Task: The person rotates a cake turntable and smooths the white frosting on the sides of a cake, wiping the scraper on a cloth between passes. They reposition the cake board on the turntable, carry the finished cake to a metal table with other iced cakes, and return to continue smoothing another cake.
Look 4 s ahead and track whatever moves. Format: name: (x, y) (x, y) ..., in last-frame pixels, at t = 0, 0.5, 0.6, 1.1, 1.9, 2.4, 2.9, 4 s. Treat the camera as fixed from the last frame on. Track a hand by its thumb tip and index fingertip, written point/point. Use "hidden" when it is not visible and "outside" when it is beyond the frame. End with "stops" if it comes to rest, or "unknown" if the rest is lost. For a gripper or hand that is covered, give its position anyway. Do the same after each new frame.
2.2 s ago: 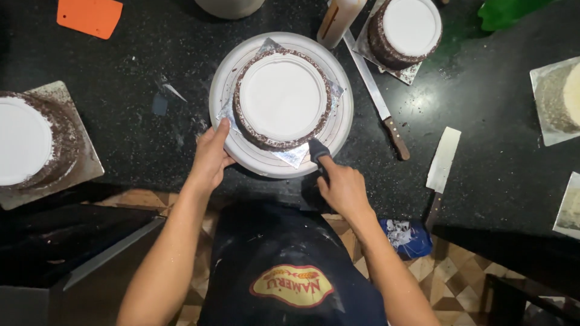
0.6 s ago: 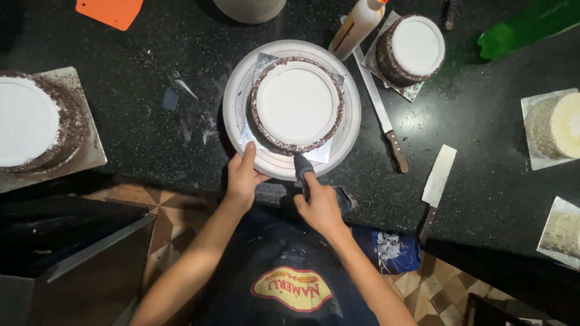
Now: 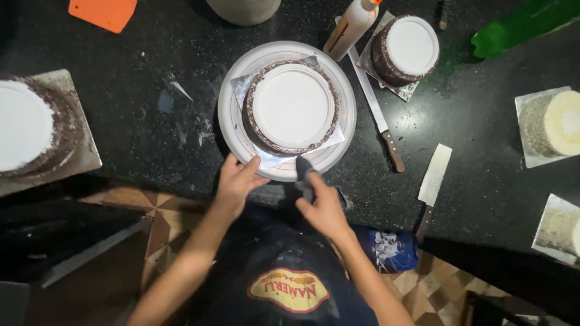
dark grey cloth: (305, 175) (308, 170) (305, 173) (310, 170) (296, 174) (328, 166) (299, 175) (291, 181)
left hand: (258, 157)/(261, 151) (271, 167)/(268, 155) (272, 167)/(270, 156) (277, 168)/(275, 157) (282, 174)/(290, 169) (244, 150)/(257, 146) (254, 158)/(268, 155) (263, 164)/(276, 162)
right hand: (300, 200)/(303, 177) (306, 195)/(309, 171) (305, 197)/(307, 173) (308, 192)/(311, 169) (295, 202)/(294, 180) (322, 186)/(331, 163) (297, 199)/(300, 175) (288, 206)/(286, 176)

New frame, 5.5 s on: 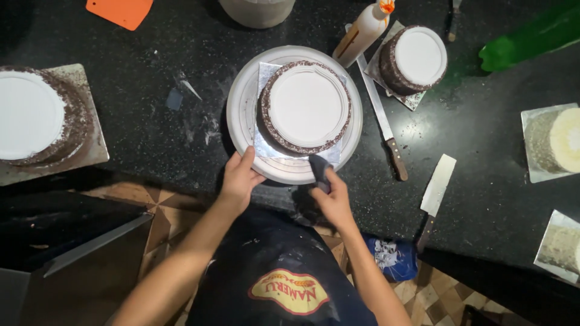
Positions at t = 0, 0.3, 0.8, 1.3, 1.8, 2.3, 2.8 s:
round cake turntable: (294, 115) (295, 115) (294, 116) (295, 118) (294, 118) (300, 126) (300, 126)
dark grey cloth: (319, 172) (298, 173) (315, 182) (306, 179) (329, 177) (332, 202) (341, 201)
left hand: (247, 148)/(257, 143) (254, 154)/(265, 147) (261, 162)/(267, 156) (272, 167)/(273, 156) (270, 166)/(275, 158) (239, 155)/(245, 147) (234, 133)/(234, 118)
right hand: (313, 191)/(315, 168) (293, 196)/(292, 170) (302, 208)/(308, 171) (293, 203)/(294, 171) (314, 197)/(320, 162) (344, 202)/(342, 182) (387, 124)/(361, 125)

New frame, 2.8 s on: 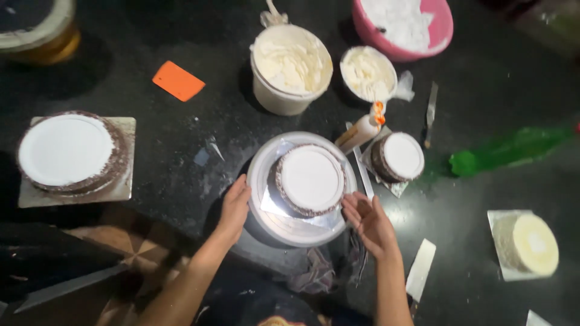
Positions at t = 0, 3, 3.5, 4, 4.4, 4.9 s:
right hand: (377, 197)/(355, 196) outside outside (405, 238)/(403, 231) (415, 195)/(397, 191) (409, 189)/(404, 183)

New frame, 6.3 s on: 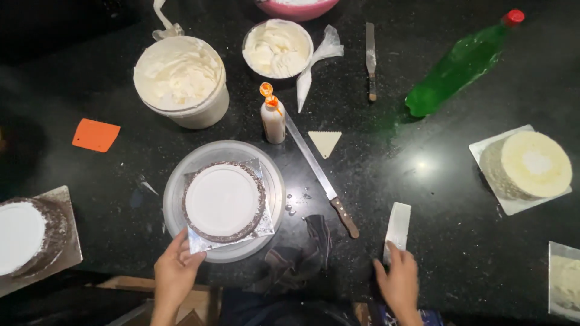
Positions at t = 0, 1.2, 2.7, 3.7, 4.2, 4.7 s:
wide flat-bladed knife: (396, 237) hidden (263, 199) (269, 200) (266, 201) (265, 206)
left hand: (203, 253)/(188, 229) (189, 256)/(178, 235) (189, 255)/(194, 256) (192, 258)/(197, 260) (189, 256)/(194, 259) (188, 254)/(192, 257)
right hand: (376, 262)/(387, 242) outside (264, 248)/(270, 226) stops

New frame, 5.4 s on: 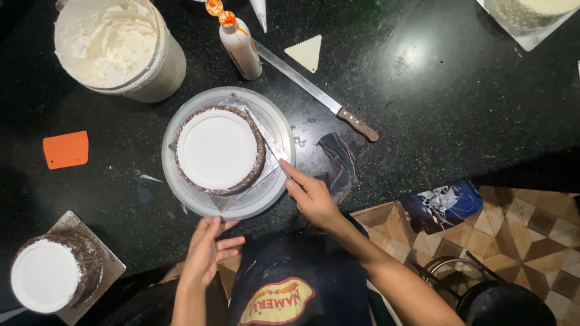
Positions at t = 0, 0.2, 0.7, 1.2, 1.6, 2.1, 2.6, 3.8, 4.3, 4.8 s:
wide flat-bladed knife: (269, 142) (269, 146) (269, 142) (269, 142) (271, 143) (268, 144) (270, 148) (277, 151) stops
left hand: (215, 218)/(223, 219) (213, 219)/(221, 219) (212, 218)/(220, 219) (211, 218)/(217, 220) (211, 216)/(219, 219) (205, 217)/(210, 215) (205, 218)/(211, 217) (207, 214)/(217, 214) stops
right hand: (289, 182)/(285, 161) (288, 183)/(284, 161) (290, 184)/(285, 162) (289, 185)/(283, 163) (290, 185)/(284, 163) (289, 185)/(283, 162) (290, 186)/(285, 164) (297, 184)/(291, 163) (298, 189)/(291, 168) (297, 189)/(290, 167)

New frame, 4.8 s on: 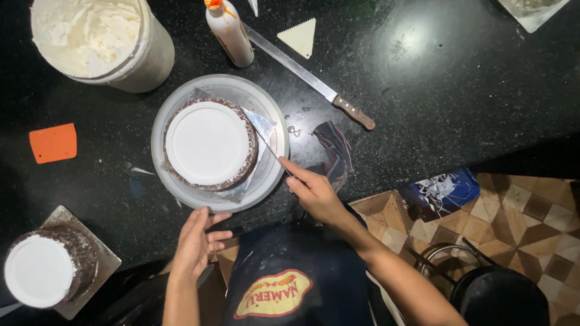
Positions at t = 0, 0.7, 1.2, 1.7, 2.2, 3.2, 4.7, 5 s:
round cake turntable: (220, 144) (222, 142) (220, 142) (218, 145) (219, 144) (208, 149) (214, 147) (215, 145)
wide flat-bladed knife: (267, 145) (273, 146) (276, 144) (273, 146) (342, 124) (302, 177) (254, 189) (292, 204)
left hand: (201, 209)/(209, 211) (204, 208)/(212, 207) (211, 211)/(220, 209) (215, 213)/(223, 212) (216, 207)/(222, 204) (220, 200)/(193, 182) (219, 197)/(186, 183) (221, 198)/(187, 183)
right hand: (290, 181)/(283, 158) (295, 182)/(287, 160) (301, 183)/(292, 162) (300, 181)/(290, 160) (348, 159)/(347, 140) (333, 205)/(323, 185) (274, 206)/(264, 186) (324, 230)/(314, 210)

